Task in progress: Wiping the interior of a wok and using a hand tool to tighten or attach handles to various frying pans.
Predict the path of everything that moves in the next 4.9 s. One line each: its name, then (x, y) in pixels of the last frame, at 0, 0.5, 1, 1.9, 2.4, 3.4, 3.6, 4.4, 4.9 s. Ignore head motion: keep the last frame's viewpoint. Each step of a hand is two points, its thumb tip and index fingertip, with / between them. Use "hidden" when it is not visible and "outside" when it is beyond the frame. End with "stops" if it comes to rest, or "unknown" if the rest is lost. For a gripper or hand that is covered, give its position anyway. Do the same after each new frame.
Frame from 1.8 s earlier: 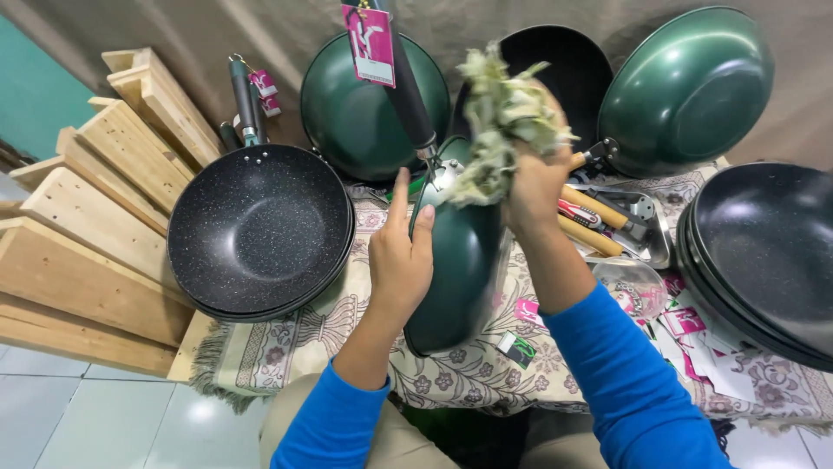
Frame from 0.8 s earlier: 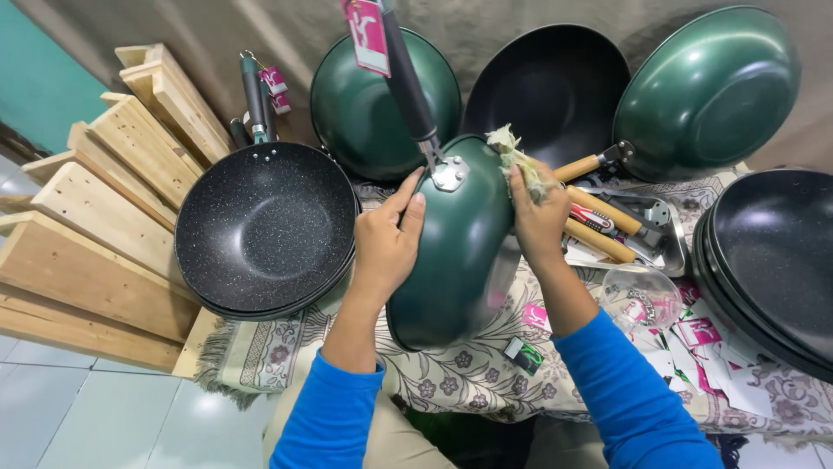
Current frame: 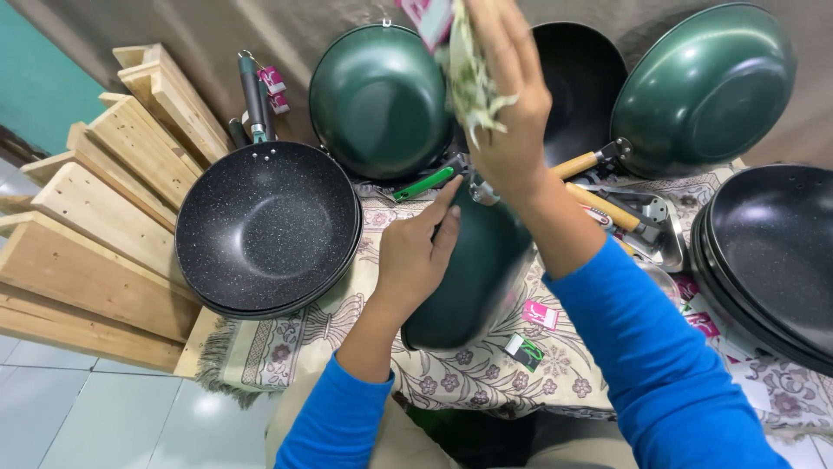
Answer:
green wok with black handle and pink tag: (469, 261) (464, 252) (461, 260) (460, 250) (472, 253) (462, 261) (469, 251) (462, 272) (452, 270)
pale green patterned rag: (471, 78) (506, 146) (480, 182) (523, 173) (543, 160) (485, 182) (512, 148) (492, 153) hidden
left hand: (454, 215)/(458, 179) (431, 204)/(439, 173) (434, 207)/(442, 175) (421, 198)/(426, 168) (445, 208)/(451, 177) (438, 210)/(444, 180) (435, 209)/(443, 179) (461, 210)/(429, 169) (413, 191)/(431, 180)
right hand: (447, 77)/(470, 7) (502, 153)/(503, 139) (457, 192)/(462, 176) (504, 176)/(516, 172) (520, 152)/(531, 150) (466, 178)/(465, 155) (511, 143)/(504, 135) (475, 155)/(468, 153) (502, 219)/(497, 230)

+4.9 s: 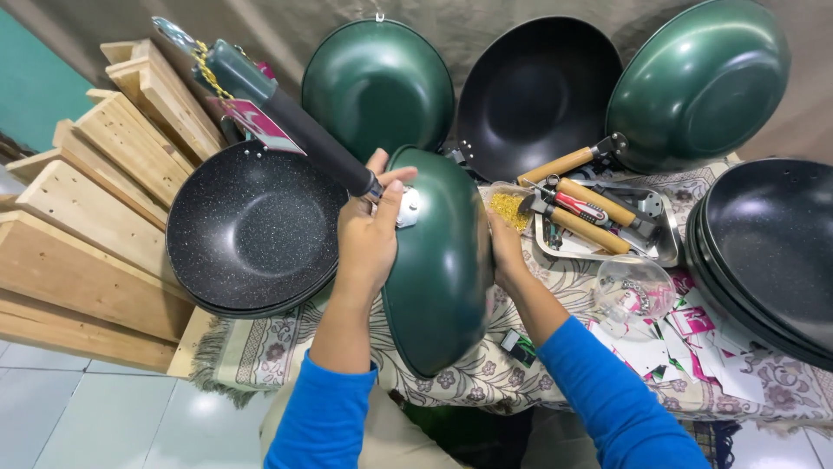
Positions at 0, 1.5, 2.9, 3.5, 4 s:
green wok with black handle and pink tag: (437, 261) (425, 262) (421, 246) (419, 260) (413, 261)
pale green patterned rag: hidden (449, 191) (380, 306) (475, 191) (451, 247)
left hand: (395, 181)/(413, 170) (404, 193)/(420, 175) (369, 192)/(377, 166) (370, 194)/(376, 166) (377, 199)/(382, 168)
right hand: (490, 208)/(486, 220) (447, 204)/(450, 188) (382, 341)/(357, 324) (488, 196)/(483, 188) (451, 265)/(441, 223)

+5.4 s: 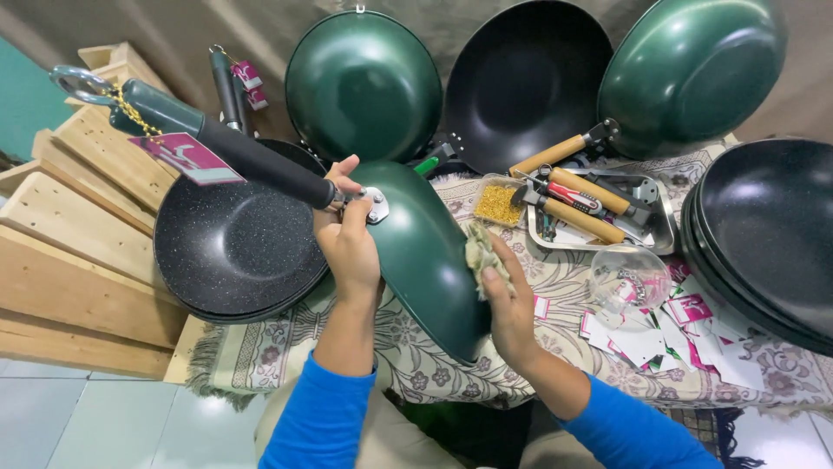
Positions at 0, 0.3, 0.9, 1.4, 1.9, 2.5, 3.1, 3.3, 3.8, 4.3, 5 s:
green wok with black handle and pink tag: (419, 258) (417, 255) (427, 254) (458, 243) (453, 239) (438, 187) (260, 157) (241, 171) (233, 204) (243, 227) (244, 239)
pale green patterned rag: (484, 258) (474, 318) (510, 254) hidden hidden hidden (522, 262) stops
left hand: (366, 201)/(362, 196) (361, 203)/(350, 194) (364, 196)/(355, 192) (410, 202)/(404, 168) (368, 208)/(350, 189) (294, 176)/(295, 181) (156, 232)/(127, 234) (150, 254)/(106, 248) (135, 286)/(100, 277) (138, 306)/(122, 292) (193, 272)/(124, 291)
right hand: (486, 269)/(485, 232) (468, 335)/(471, 303) (512, 265)/(521, 231) (520, 290)/(525, 241) (514, 291)/(511, 305) (512, 254)/(511, 258) (366, 207)/(364, 202) (337, 199)/(335, 195) (325, 218)/(325, 228) (328, 236)/(331, 247) (316, 270)/(337, 242)

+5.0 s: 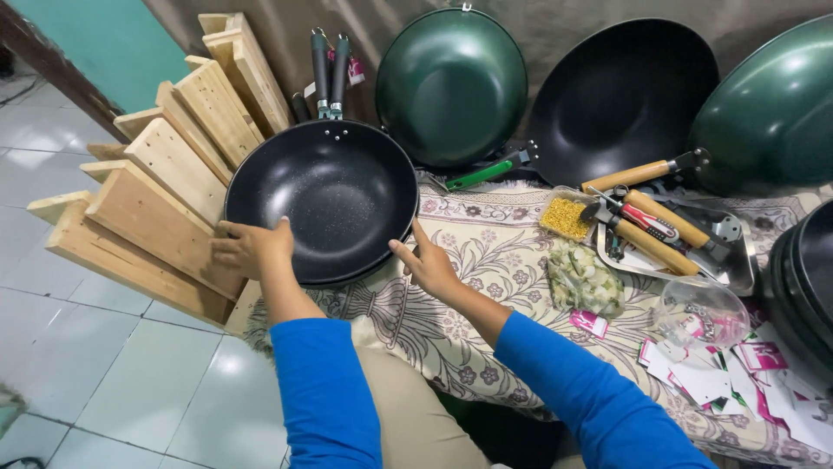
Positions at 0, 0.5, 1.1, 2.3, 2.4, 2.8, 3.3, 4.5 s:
speckled wok without a handle: (820, 274) (820, 274) (820, 274) outside outside (705, 215) (539, 267) (510, 272)
left hand: (279, 221)/(220, 226) (452, 206)/(452, 181) (729, 280)/(729, 264) (823, 252)/(795, 263) (798, 234)/(767, 245) (557, 186)/(540, 196) (443, 229)/(431, 238) (466, 246)/(455, 210)
right hand: (392, 240)/(411, 219) (495, 305)/(486, 282) outside outside outside (832, 272)/outside (641, 288)/(648, 282) (596, 299)/(602, 314)

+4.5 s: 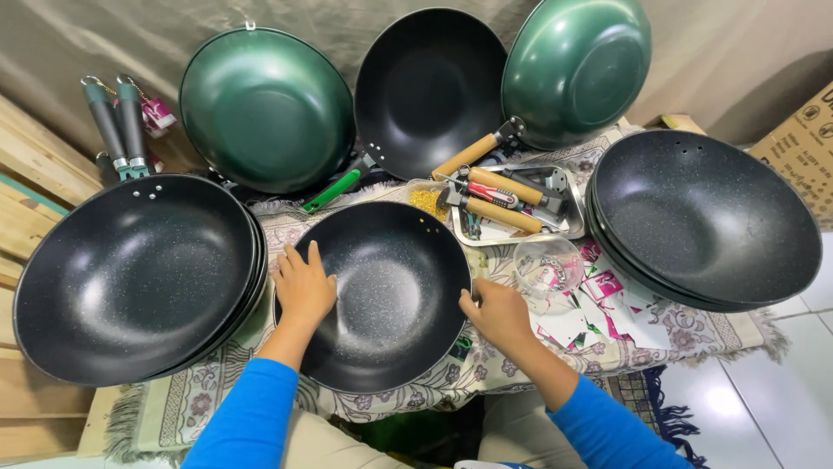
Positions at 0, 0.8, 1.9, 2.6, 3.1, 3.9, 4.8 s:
speckled wok without a handle: (374, 296) (375, 291) (375, 291) (375, 291) (376, 291) (406, 282) (374, 288)
metal handle bracket: hidden hidden (421, 261) (419, 261) (439, 252) (494, 178) (442, 188)
left hand: (332, 278)/(309, 245) (473, 267)/(468, 227) (419, 267)/(419, 259) (413, 271)/(415, 277) (470, 330)/(456, 295) (431, 333)/(448, 302) (380, 271)/(373, 287)
right hand: (462, 291)/(474, 301) (466, 226)/(464, 223) (419, 249)/(421, 240) (426, 269)/(422, 264) (448, 250)/(442, 248) (487, 184)/(483, 184) (430, 188)/(429, 193)

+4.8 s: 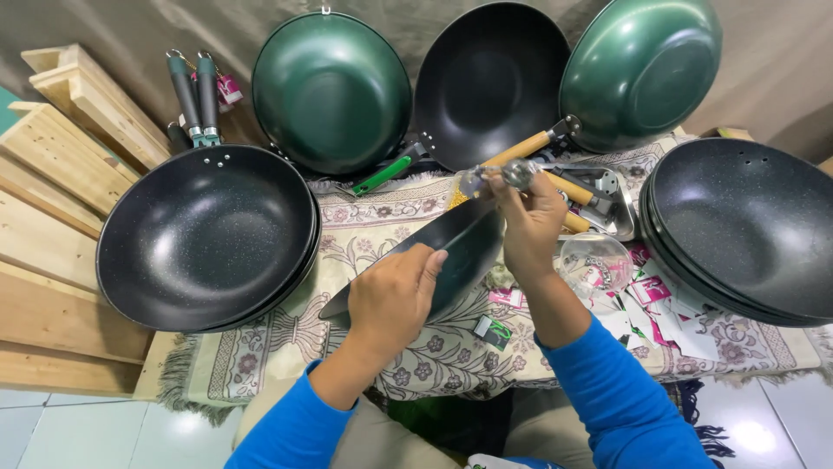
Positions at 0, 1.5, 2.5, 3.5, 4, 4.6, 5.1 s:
speckled wok without a handle: (436, 264) (420, 273) (423, 273) (427, 271) (428, 272) (428, 269) (423, 266)
metal handle bracket: (508, 175) (442, 238) (445, 237) (440, 236) (439, 237) (440, 235) (442, 244)
left hand: (442, 249)/(430, 265) (416, 233)/(423, 258) (433, 266)/(422, 256) stops
right hand: (496, 174)/(493, 179) (440, 231)/(442, 229) (443, 234)/(445, 225) (447, 255)/(441, 204) (446, 253)/(440, 206) (443, 252)/(439, 208) (443, 256)/(442, 218)

